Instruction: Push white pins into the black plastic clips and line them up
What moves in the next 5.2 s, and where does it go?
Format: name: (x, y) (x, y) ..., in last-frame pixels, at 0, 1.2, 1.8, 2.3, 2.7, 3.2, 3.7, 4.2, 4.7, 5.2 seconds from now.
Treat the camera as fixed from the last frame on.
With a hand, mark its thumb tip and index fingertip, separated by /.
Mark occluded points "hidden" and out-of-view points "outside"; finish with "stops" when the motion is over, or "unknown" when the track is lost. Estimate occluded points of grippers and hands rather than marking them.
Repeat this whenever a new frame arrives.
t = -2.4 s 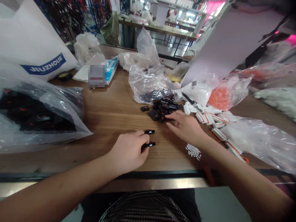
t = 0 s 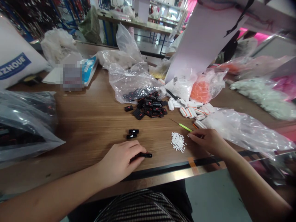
black plastic clip: (146, 155) (140, 155) (140, 154) (140, 155) (143, 153) (140, 154) (138, 154) (142, 154) stops
left hand: (142, 157)/(146, 155) (139, 157)/(140, 157) stops
right hand: (189, 135)/(189, 138) (146, 152)/(145, 155) (145, 153)/(145, 156) (146, 156)/(142, 156) (156, 149)/(151, 147) (147, 155)/(144, 155) (144, 154)/(142, 157) (145, 154)/(144, 156) (144, 154)/(143, 158) (147, 153)/(147, 156)

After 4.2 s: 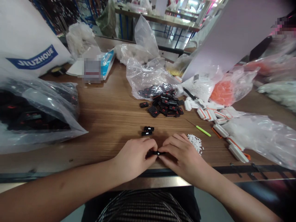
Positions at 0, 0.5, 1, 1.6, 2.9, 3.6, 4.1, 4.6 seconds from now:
right hand: (161, 153)/(160, 155) (160, 154)/(159, 158) (163, 153)/(163, 156) (160, 152)/(161, 156) (202, 139)/(201, 143) (203, 138)/(202, 141) unknown

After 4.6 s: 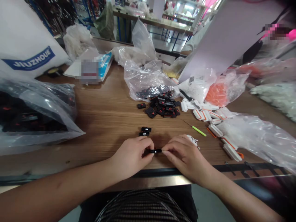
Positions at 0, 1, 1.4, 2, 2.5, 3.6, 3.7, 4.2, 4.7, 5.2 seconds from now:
black plastic clip: (155, 151) (152, 151) (155, 149) hidden hidden (142, 139) stops
black plastic clip: hidden hidden hidden (169, 113) (166, 135) (167, 158) (167, 157) (164, 157) (162, 158) (160, 158)
left hand: (151, 153)/(152, 153) (149, 153)/(151, 152) (153, 155)/(154, 152) (157, 160)/(154, 164) (153, 146)/(155, 146) (166, 159)/(171, 156) (166, 160)/(171, 155) (160, 160)/(166, 157) (157, 161)/(161, 159) (157, 161)/(161, 159)
right hand: (166, 150)/(165, 153) (160, 156)/(156, 154) (158, 149)/(156, 149) (169, 116)/(165, 113) (169, 138)/(165, 135) (205, 141)/(203, 146) (205, 141)/(201, 144) (203, 141)/(200, 144) (169, 157)/(169, 161) (166, 158)/(165, 162)

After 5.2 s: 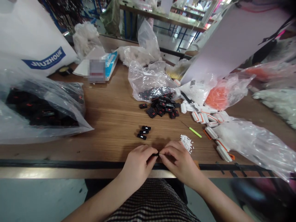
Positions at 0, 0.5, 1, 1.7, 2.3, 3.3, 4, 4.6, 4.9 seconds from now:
black plastic clip: (156, 154) (156, 154) (157, 154) (158, 153) (159, 153) (157, 154) (145, 147) (141, 141) (141, 141)
black plastic clip: hidden hidden hidden hidden hidden hidden hidden (173, 114) (169, 125)
left hand: (154, 157)/(157, 155) (154, 156)/(158, 156) (155, 156)/(158, 155) (155, 155)/(158, 154) (155, 156)/(158, 154) (155, 156)/(158, 155) (159, 175)/(157, 178) (159, 171)/(156, 178) (159, 165)/(156, 170)
right hand: (162, 154)/(161, 158) (161, 155)/(161, 158) (162, 156)/(159, 157) (197, 145)/(194, 146) (193, 148)/(194, 152) (163, 156)/(159, 157) (149, 147)/(149, 148) (173, 116)/(174, 116) (169, 126)/(168, 124)

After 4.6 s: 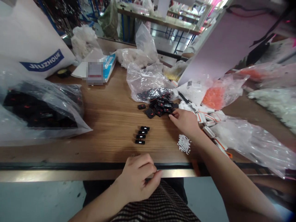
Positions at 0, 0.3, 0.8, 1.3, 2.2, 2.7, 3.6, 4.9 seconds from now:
black plastic clip: (172, 114) (167, 125) (162, 158) (160, 157) (163, 157) (161, 157) (159, 157) (162, 156)
left hand: (159, 170)/(155, 177) (158, 164)/(155, 170) (152, 162)/(160, 158) (158, 159)/(162, 157) stops
right hand: (171, 116)/(173, 115) (167, 126)/(167, 124) (157, 159)/(158, 156) (193, 141)/(192, 141) (196, 144)/(195, 146) (167, 158)/(164, 160) (165, 159)/(161, 159) (190, 140)/(188, 141)

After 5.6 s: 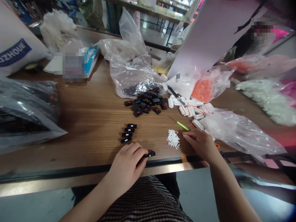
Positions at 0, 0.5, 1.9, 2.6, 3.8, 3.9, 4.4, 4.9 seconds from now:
black plastic clip: (150, 154) (150, 154) (148, 156) (149, 156) (139, 129) stops
black plastic clip: hidden hidden hidden hidden (155, 118) (154, 125) (156, 143) hidden
left hand: (145, 156)/(149, 155) (145, 156)/(149, 155) (145, 158)/(147, 158) (145, 157)/(147, 157) (146, 162)/(145, 164) (147, 162)/(146, 165) (150, 149)/(154, 145) (152, 152)/(156, 146)
right hand: (185, 135)/(182, 135) (187, 134)/(186, 136) (153, 157)/(150, 158) (153, 156)/(151, 155) (157, 119)/(154, 117) (157, 126)/(153, 124) (160, 145)/(151, 136) (159, 147)/(152, 140)

